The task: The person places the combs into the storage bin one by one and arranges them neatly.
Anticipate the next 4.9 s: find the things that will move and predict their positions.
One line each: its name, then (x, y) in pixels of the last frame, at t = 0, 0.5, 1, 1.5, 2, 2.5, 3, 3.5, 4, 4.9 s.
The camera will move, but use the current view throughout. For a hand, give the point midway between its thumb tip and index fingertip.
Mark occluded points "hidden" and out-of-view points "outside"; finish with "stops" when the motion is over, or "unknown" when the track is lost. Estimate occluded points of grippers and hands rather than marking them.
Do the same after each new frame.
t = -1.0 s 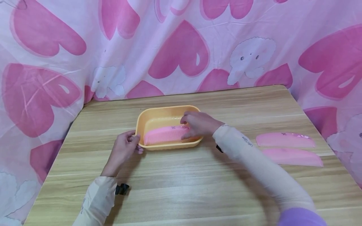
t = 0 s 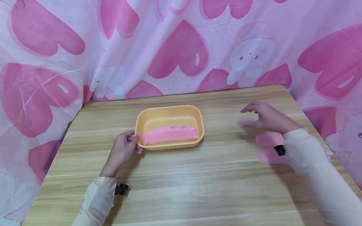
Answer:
pink plastic comb: (274, 139) (274, 139) (274, 139) (284, 139) (270, 135) (248, 130) (237, 127) (231, 122) (221, 110) (173, 119)
right hand: (243, 120) (277, 132) (296, 142) (296, 142) (279, 137) (258, 133) (247, 130) (242, 126) (234, 115) (188, 121)

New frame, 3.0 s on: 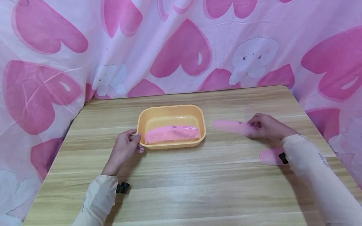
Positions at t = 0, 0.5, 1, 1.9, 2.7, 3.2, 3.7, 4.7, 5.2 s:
pink plastic comb: (239, 127) (233, 123) (224, 110) (176, 119) (171, 132) stops
pink plastic comb: (274, 156) (274, 156) (274, 156) (274, 156) (274, 156) (274, 156) (274, 156) (274, 156) (292, 157)
right hand: (249, 131) (244, 127) (236, 116) (190, 121) (183, 133) (183, 132) (209, 122) (294, 149) (304, 160)

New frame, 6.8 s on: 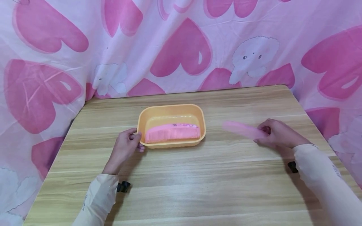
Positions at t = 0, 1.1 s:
pink plastic comb: (248, 131) (233, 112)
right hand: (258, 136) (244, 118)

